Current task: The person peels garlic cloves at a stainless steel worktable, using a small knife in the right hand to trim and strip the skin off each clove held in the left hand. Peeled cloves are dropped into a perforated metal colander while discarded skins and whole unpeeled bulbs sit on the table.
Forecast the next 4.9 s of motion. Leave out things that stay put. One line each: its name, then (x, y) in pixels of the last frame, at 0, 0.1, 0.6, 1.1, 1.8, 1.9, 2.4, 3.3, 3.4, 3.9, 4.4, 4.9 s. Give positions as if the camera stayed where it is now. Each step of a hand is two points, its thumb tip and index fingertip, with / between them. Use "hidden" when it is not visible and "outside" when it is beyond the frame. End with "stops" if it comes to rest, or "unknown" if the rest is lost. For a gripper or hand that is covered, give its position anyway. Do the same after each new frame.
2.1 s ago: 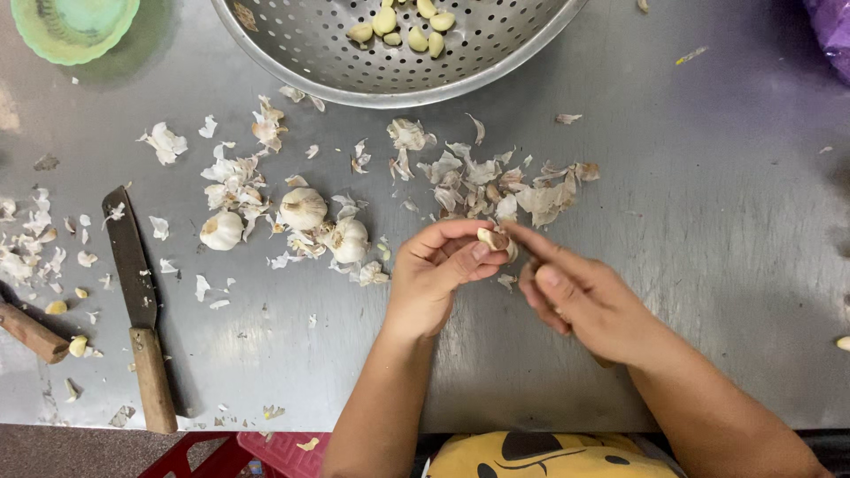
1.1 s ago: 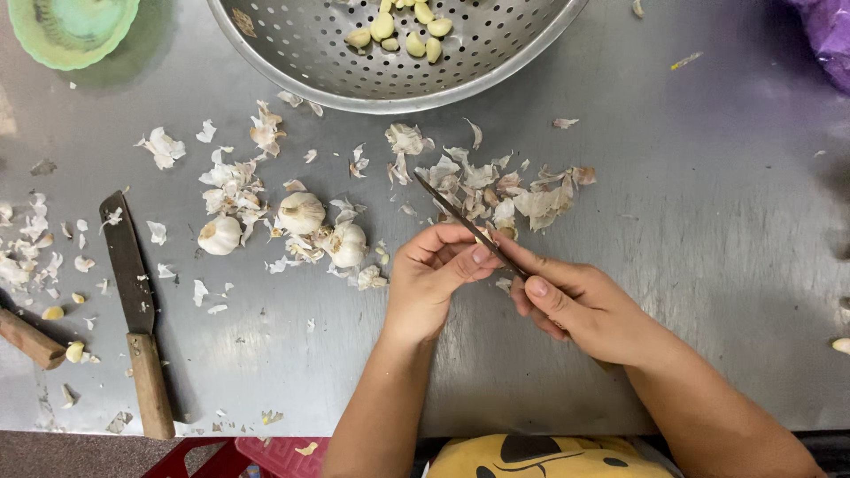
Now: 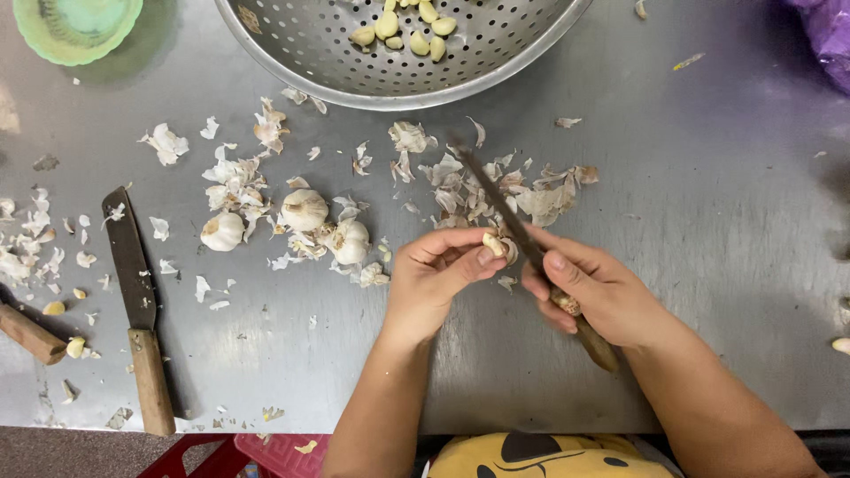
dark-bladed knife with wrapped wooden handle: (531, 252) (536, 260) (534, 254) (526, 255) (531, 254) (537, 249) (563, 230) (566, 224) (567, 226) (572, 229) (542, 272) (535, 256)
plump garlic clove: hidden hidden hidden hidden hidden (506, 252) (506, 252) (519, 261) (521, 262) (511, 272) (508, 264) (504, 255)
left hand: (484, 254)/(488, 233) (483, 253)/(488, 232) (485, 254)/(487, 235) (489, 255)/(489, 234) (488, 254)/(490, 233) (483, 251)/(487, 231) (475, 256)/(481, 227) (496, 276)/(509, 250) (518, 288)/(518, 240) (519, 294)/(508, 260) (510, 284)/(517, 263) (498, 269)/(504, 236)
right hand: (553, 259)/(512, 227) (543, 272)/(506, 229) (551, 259)/(514, 226) (543, 262)/(507, 230) (551, 259)/(512, 228) (549, 259)/(513, 221) (576, 236)/(544, 199) (577, 224)/(547, 192) (547, 247)/(540, 196) (536, 279)/(539, 222) (539, 296)/(535, 224) (561, 262)/(518, 287)

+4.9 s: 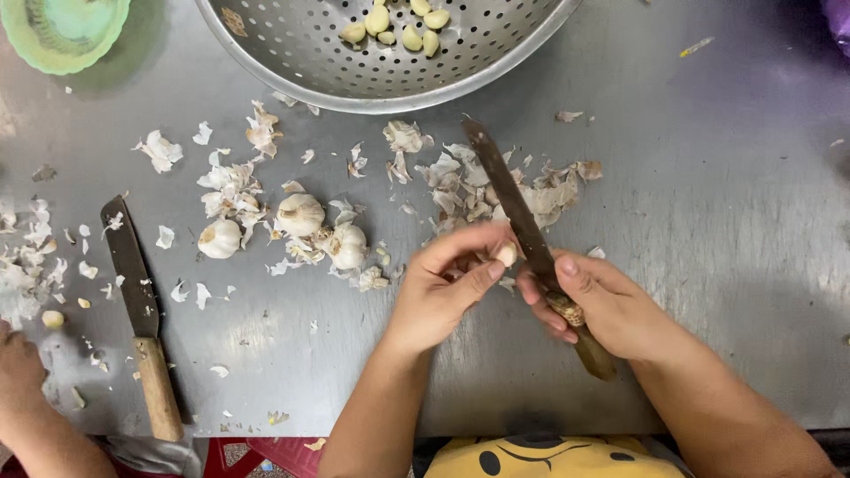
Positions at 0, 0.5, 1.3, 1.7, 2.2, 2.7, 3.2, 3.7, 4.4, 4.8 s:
dark-bladed knife with wrapped wooden handle: (538, 252) (532, 256) (529, 258) (559, 240) (525, 258) (517, 261) (567, 228) (517, 267) (528, 261) (521, 262)
plump garlic clove: (506, 254) (506, 243) (494, 234) (488, 231) (499, 237) (482, 241) (493, 248) (477, 240) (485, 244) (486, 240)
left hand: (500, 267)/(506, 234) (504, 254)/(498, 238) (493, 251)/(495, 235) (489, 245)/(485, 222) (493, 255)/(494, 231) (499, 252)/(497, 212) (479, 262)/(482, 221) (484, 255)/(481, 225) (488, 254)/(482, 227) (489, 256)/(489, 223)
right hand: (565, 259)/(522, 284) (558, 259)/(507, 255) (549, 264)/(511, 239) (582, 225)/(536, 245) (547, 276)/(513, 233) (532, 277)/(504, 234) (583, 232)/(544, 198) (533, 287)/(504, 237) (558, 265)/(506, 241) (542, 281)/(512, 227)

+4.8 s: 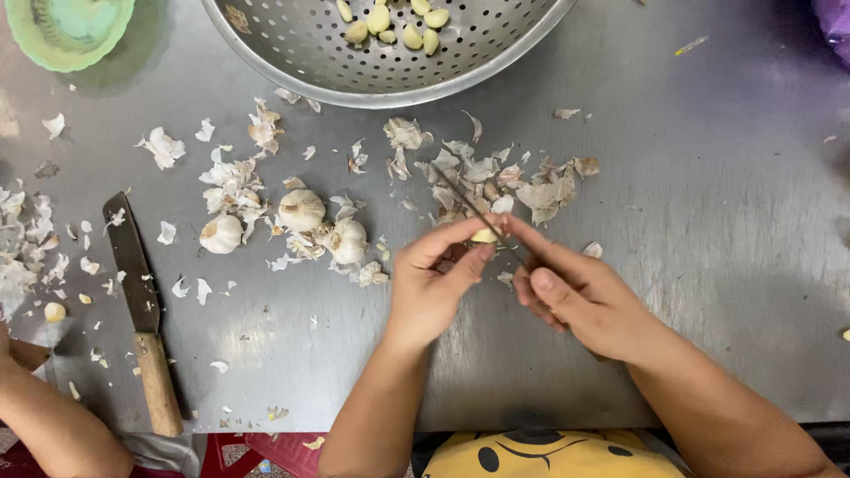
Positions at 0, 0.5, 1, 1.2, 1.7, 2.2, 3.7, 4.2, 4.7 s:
dark-bladed knife with wrapped wooden handle: (519, 259) (530, 248) (569, 213) (573, 207) (594, 185) (587, 190) (530, 248) (501, 262) (545, 250)
plump garlic clove: (485, 236) (490, 236) (475, 226) (448, 136) hidden hidden hidden hidden hidden
slender garlic clove: hidden hidden hidden hidden hidden (460, 175) (487, 239) (494, 243) (503, 247)
left hand: (488, 252)/(488, 220) (487, 253)/(488, 216) (475, 236)/(473, 222) (438, 220)/(379, 155) (457, 188)/(462, 162) (465, 192)/(464, 171) (479, 238)/(490, 215) (491, 260)/(488, 232) (495, 257)/(500, 229)
right hand: (540, 277)/(510, 224) (555, 261)/(514, 225) (587, 218)/(545, 196) (593, 211)/(551, 188) (614, 192)/(595, 144) (605, 193)/(585, 150) (544, 273)/(519, 212) (511, 293)/(509, 230) (575, 251)/(534, 259)

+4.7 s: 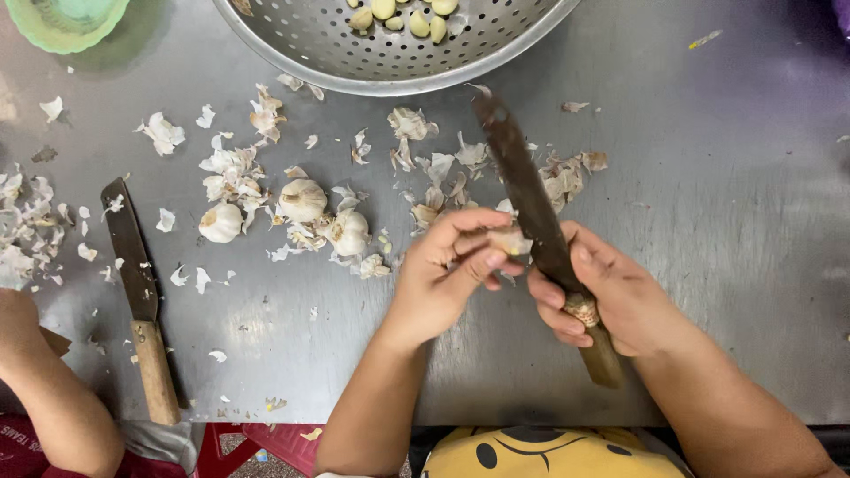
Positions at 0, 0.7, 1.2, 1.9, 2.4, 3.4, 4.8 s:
dark-bladed knife with wrapped wooden handle: (549, 246) (547, 229) (519, 253) (523, 258) (584, 216) (534, 249) (532, 246)
slender garlic clove: (506, 242) (479, 233) (493, 228) (489, 229) (484, 228) (489, 225) (498, 228)
left hand: (498, 252)/(504, 224) (477, 245)/(480, 200) (487, 244)/(484, 219) (497, 244)/(496, 212) (477, 237)/(480, 210) (490, 238)/(497, 205) (489, 238)/(493, 217)
right hand: (580, 248)/(537, 254) (555, 230)/(536, 191) (539, 269)/(505, 225) (540, 271)/(506, 227) (602, 232)/(579, 178) (544, 269)/(517, 216) (546, 266)/(516, 212)

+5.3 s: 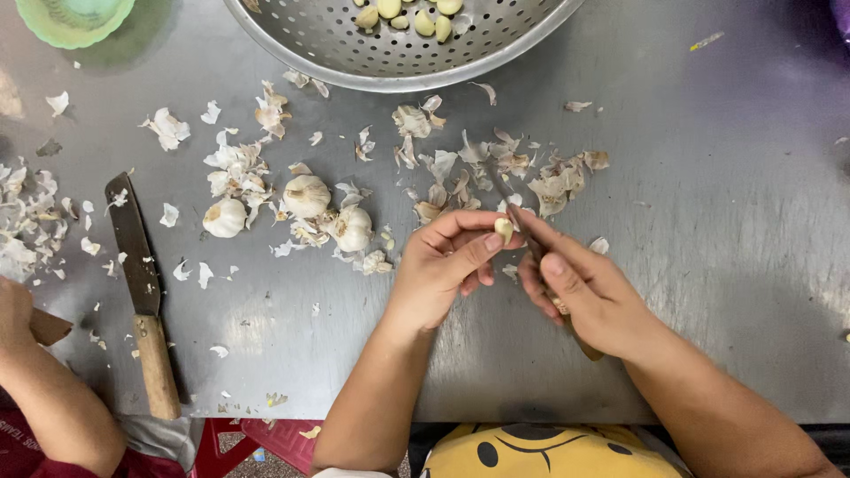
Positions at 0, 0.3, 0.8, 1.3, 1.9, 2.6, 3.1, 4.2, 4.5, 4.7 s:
dark-bladed knife with wrapped wooden handle: (534, 246) (526, 247) (550, 229) (556, 215) (588, 206) (610, 180) (600, 183) (578, 212) (567, 219) (558, 248)
slender garlic clove: (503, 228) (504, 232) (490, 227) (410, 39) hidden hidden hidden hidden hidden hidden
large garlic clove: hidden hidden hidden hidden hidden (486, 145) (544, 204) (540, 254) (531, 265) (511, 238)
left hand: (490, 239)/(500, 223) (490, 241)/(501, 225) (479, 233)/(484, 219) (400, 87)/(370, 32) (512, 244)/(525, 220) (472, 205)/(460, 184) (527, 222)/(534, 192) (468, 233)/(477, 222) (540, 278)/(541, 247) (515, 253)/(508, 222)
right hand: (549, 260)/(515, 214) (545, 264)/(512, 220) (573, 234)/(522, 225) (577, 225)/(546, 185) (541, 258)/(540, 205) (590, 209)/(575, 171) (563, 230)/(564, 189) (560, 244)/(529, 224) (547, 260)/(526, 211) (576, 253)/(531, 220)

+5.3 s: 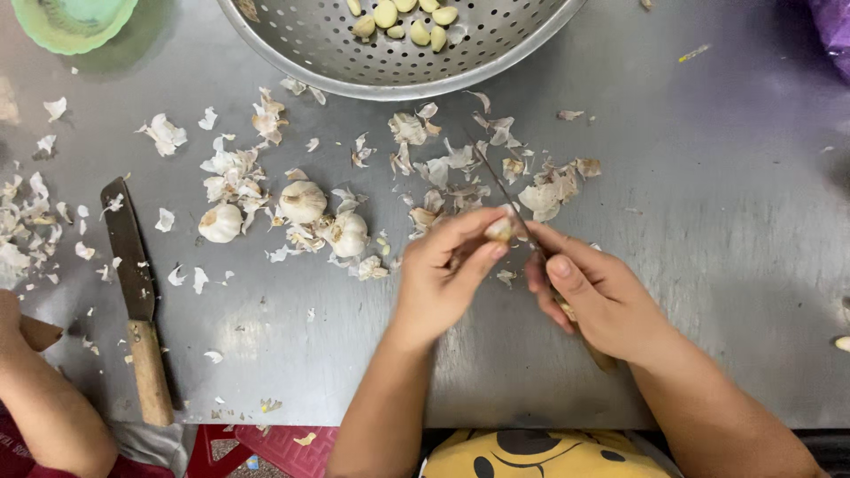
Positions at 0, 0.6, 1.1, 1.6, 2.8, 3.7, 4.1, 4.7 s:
dark-bladed knife with wrapped wooden handle: (538, 251) (543, 244) (550, 241) (542, 242) (526, 252) (514, 254) (541, 235) (564, 219)
left hand: (505, 252)/(500, 218) (504, 240)/(493, 215) (502, 238)/(490, 215) (501, 240)/(492, 219) (495, 240)/(490, 221) (500, 244)/(497, 211) (495, 246)/(497, 215) (488, 245)/(479, 222)
right hand: (558, 265)/(522, 228) (560, 277)/(525, 215) (568, 254)/(535, 198) (554, 257)/(519, 207) (535, 270)/(509, 217) (528, 275)/(518, 208) (564, 247)/(515, 224) (583, 235)/(548, 190)

